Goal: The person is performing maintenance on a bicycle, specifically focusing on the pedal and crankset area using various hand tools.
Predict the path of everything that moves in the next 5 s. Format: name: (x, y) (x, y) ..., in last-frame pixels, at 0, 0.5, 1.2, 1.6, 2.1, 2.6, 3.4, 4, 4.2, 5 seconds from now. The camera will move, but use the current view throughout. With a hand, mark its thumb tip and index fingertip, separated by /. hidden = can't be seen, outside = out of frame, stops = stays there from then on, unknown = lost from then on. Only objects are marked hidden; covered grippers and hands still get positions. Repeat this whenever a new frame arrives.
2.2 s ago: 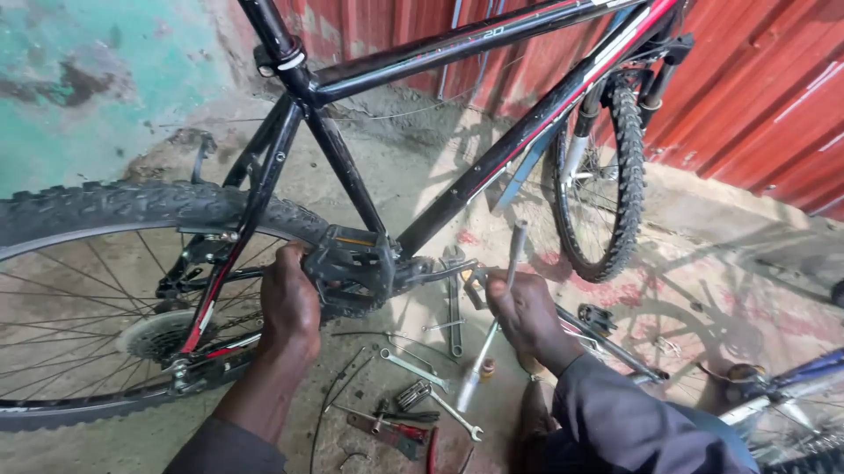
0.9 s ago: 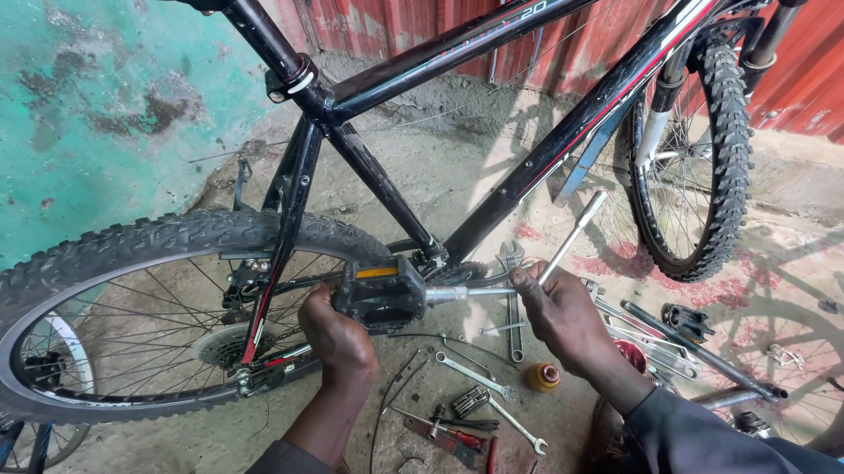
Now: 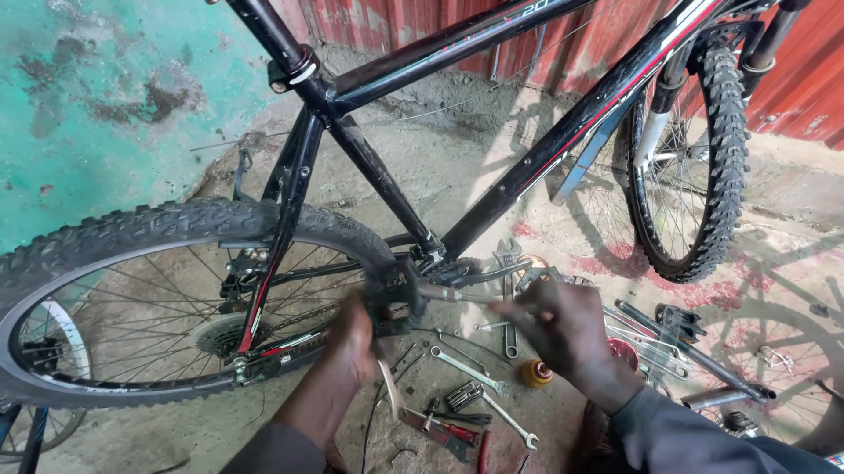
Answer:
black bicycle pedal with orange reflector: (394, 298) (400, 303) (403, 304) (407, 309) (411, 309) (421, 306) (427, 307) (417, 306) (419, 313) (434, 399)
silver Y-shaped socket wrench: (530, 303) (561, 281) (543, 292) (543, 301) (543, 294) (539, 289) (540, 289) (528, 287) (520, 302) outside
left hand: (355, 299)/(374, 307) (363, 292)/(381, 303) (356, 288)/(377, 299) (352, 288)/(382, 307) (364, 297)/(385, 307) (370, 296)/(388, 307) (374, 291)/(402, 305) (363, 291)/(393, 310) (376, 284)/(397, 320) (443, 395)/(448, 414)
right hand: (496, 309)/(514, 319) (533, 272)/(552, 291) (512, 281)/(531, 305) (511, 289)/(530, 314) (501, 293)/(527, 302) (503, 287)/(521, 290) (527, 271)/(558, 257) (495, 306)/(545, 252) (486, 327)/(503, 290) (447, 417)/(435, 409)

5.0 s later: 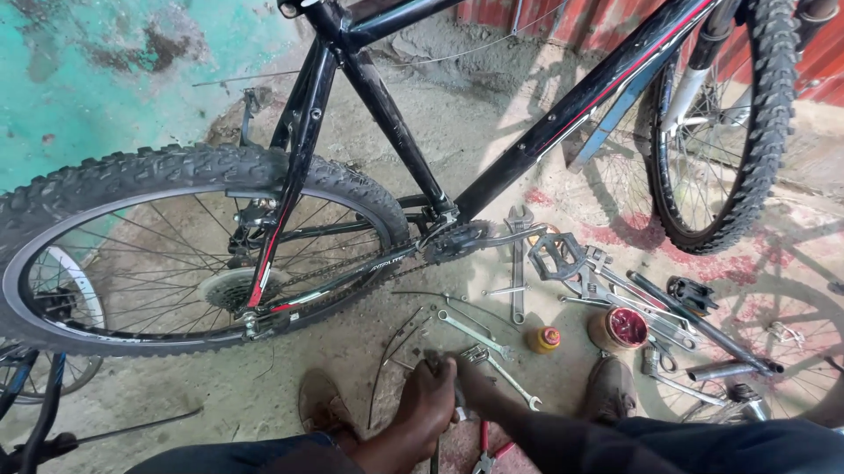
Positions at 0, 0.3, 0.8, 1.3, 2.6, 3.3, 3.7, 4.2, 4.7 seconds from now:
black bicycle pedal with orange reflector: (439, 365) (417, 372) (436, 363) (460, 351) (470, 344) (473, 343) (474, 341) (476, 346) (476, 348)
silver Y-shaped socket wrench: (437, 448) (426, 448) (413, 382) stops
silver open-ended spanner: hidden hidden hidden (477, 351) (489, 341) (490, 339) (490, 343) (494, 348) (498, 352)
left hand: (449, 362)/(453, 380) (432, 363)/(435, 381) (460, 344)/(439, 355) (438, 339)/(432, 359) (444, 321)/(458, 338) (445, 323)/(458, 339) (444, 323)/(460, 337) (450, 335)/(454, 340) (450, 339)/(452, 339)
right hand: (449, 383)/(437, 375) (426, 430)/(420, 417) (466, 376)/(443, 404) (480, 351)/(467, 358) (482, 348)/(482, 361) (493, 341)/(491, 341) (493, 339)/(491, 341) (495, 344)/(498, 344) (501, 353)/(503, 352)

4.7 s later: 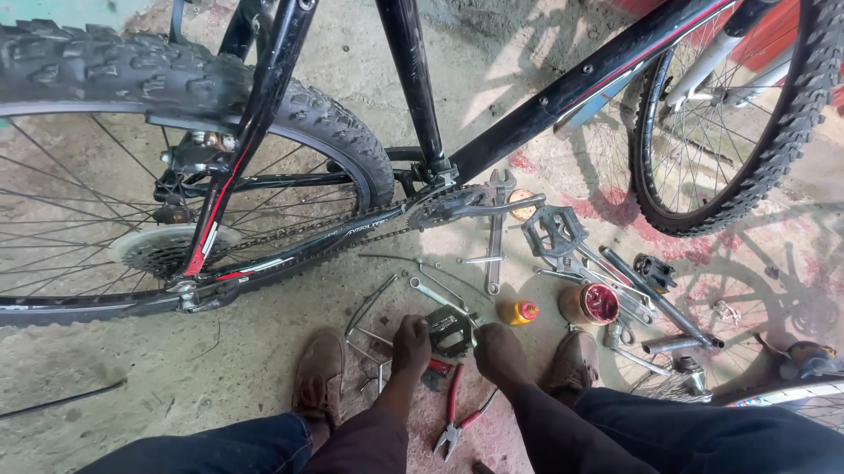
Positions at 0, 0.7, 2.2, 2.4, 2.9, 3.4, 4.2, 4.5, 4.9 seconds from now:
silver open-ended spanner: (473, 338) (476, 341) (471, 344) (472, 337) (479, 351) stops
left hand: (422, 321)/(422, 320) (468, 347)/(459, 317) (458, 363)/(460, 331) (462, 367)/(463, 328) (463, 362)/(462, 321) (466, 363)/(463, 317) (475, 362)/(463, 318) (463, 363)/(463, 322) (466, 364)/(463, 313)
right hand: (477, 340)/(479, 339) (483, 349)/(478, 359) (477, 354)/(473, 346) (472, 337)/(471, 342) (481, 363)/(477, 367) (487, 366)/(488, 366) (477, 356)/(472, 364) (486, 359)/(486, 363) (486, 359)/(484, 356)

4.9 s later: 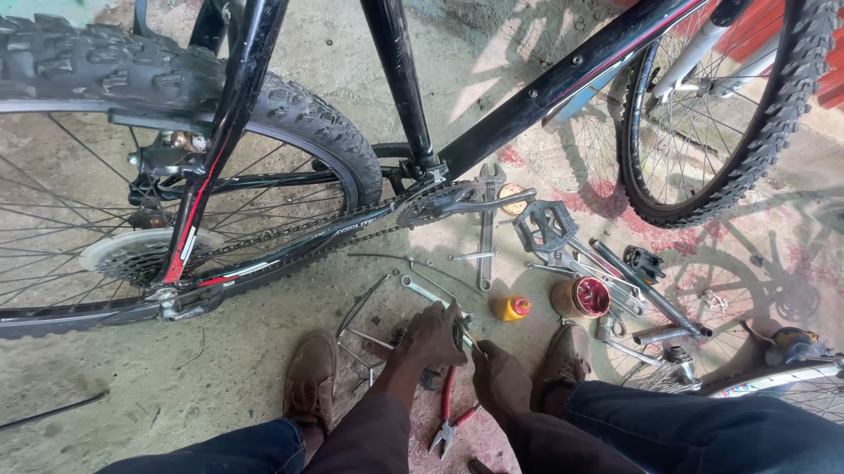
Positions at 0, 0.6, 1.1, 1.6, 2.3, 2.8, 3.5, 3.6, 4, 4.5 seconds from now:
silver open-ended spanner: (472, 345) (471, 336) (465, 324) (464, 325) (470, 335) (472, 338) (472, 338) (472, 338) (472, 346) (478, 346)
left hand: (458, 358)/(455, 308) (461, 354)/(455, 311) (462, 352)/(456, 316) (460, 345)/(458, 312) (467, 344)/(461, 314) (464, 345)/(451, 330) (451, 314)/(441, 332) (454, 315)/(443, 332) (456, 323)/(435, 334) (457, 322)/(447, 340)
right hand: (478, 353)/(476, 351) (477, 347)/(470, 342) (467, 327)/(459, 310) (464, 331)/(467, 332) (476, 345)/(485, 349) (474, 342)/(483, 369) (474, 336)/(482, 374) (475, 336)/(485, 377) (479, 366)/(477, 341) (479, 342)/(494, 381)

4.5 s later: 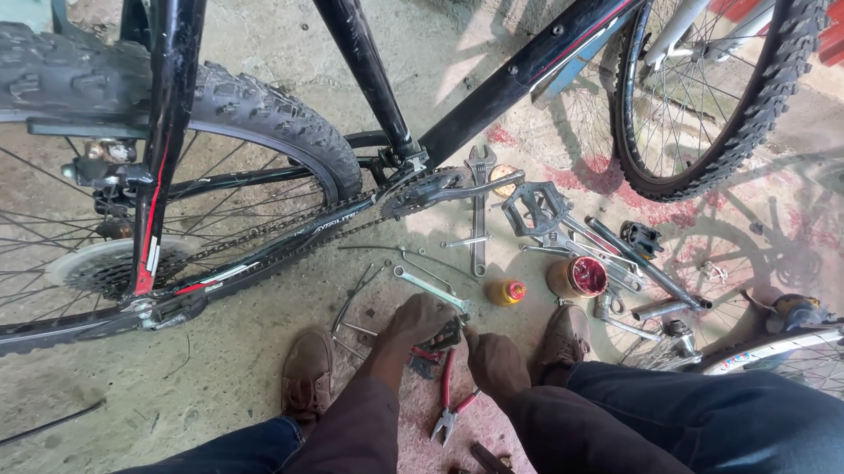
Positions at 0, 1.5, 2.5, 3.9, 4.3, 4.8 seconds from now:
black bicycle pedal with orange reflector: (440, 330) (455, 260) (215, 223) (277, 192) (279, 201) (264, 207)
silver Y-shaped socket wrench: (361, 355) (404, 346) (615, 399) (574, 343) (562, 373) (577, 354)
left hand: (448, 309)/(438, 328) (479, 281)/(479, 262) (98, 182)/(174, 157) (91, 195)/(198, 123) (166, 186)/(233, 167) (66, 161)/(141, 99)
right hand: (469, 330)/(486, 367) (440, 329)/(430, 356) (568, 357)/(517, 371) (535, 288)/(564, 381) (514, 344)/(485, 323) (550, 316)/(495, 310)

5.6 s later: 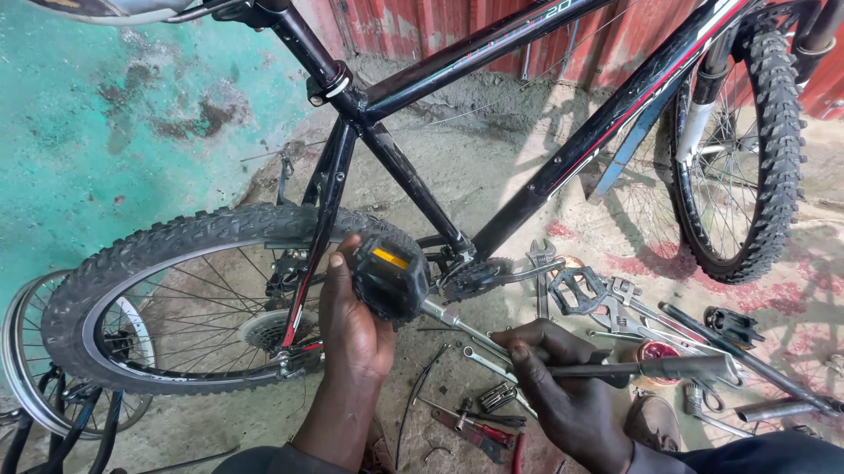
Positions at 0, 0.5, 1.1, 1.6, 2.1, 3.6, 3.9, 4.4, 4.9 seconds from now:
black bicycle pedal with orange reflector: (389, 276) (424, 282) (477, 394) (483, 405) (504, 385) (553, 338) (552, 343) (559, 346) (561, 337)
silver Y-shaped socket wrench: (531, 366) (495, 404) (452, 430) (444, 415) (429, 410) (417, 354) (425, 357) (426, 339) (427, 340)
left hand: (334, 260)/(356, 240) (401, 276)/(407, 240) (474, 362)/(489, 360) (484, 384)/(498, 396) (493, 350)/(506, 383) (413, 295)/(441, 305) (460, 329)/(457, 354) (427, 302)/(434, 304) (416, 307)/(433, 316)
right hand: (513, 347)/(492, 346) (466, 419)/(477, 433) (453, 441)/(459, 434) (452, 426)/(457, 413) (493, 421)/(492, 359) (526, 348)/(543, 324) (535, 337)/(551, 332) (538, 328)/(562, 310) (538, 318)/(550, 311)

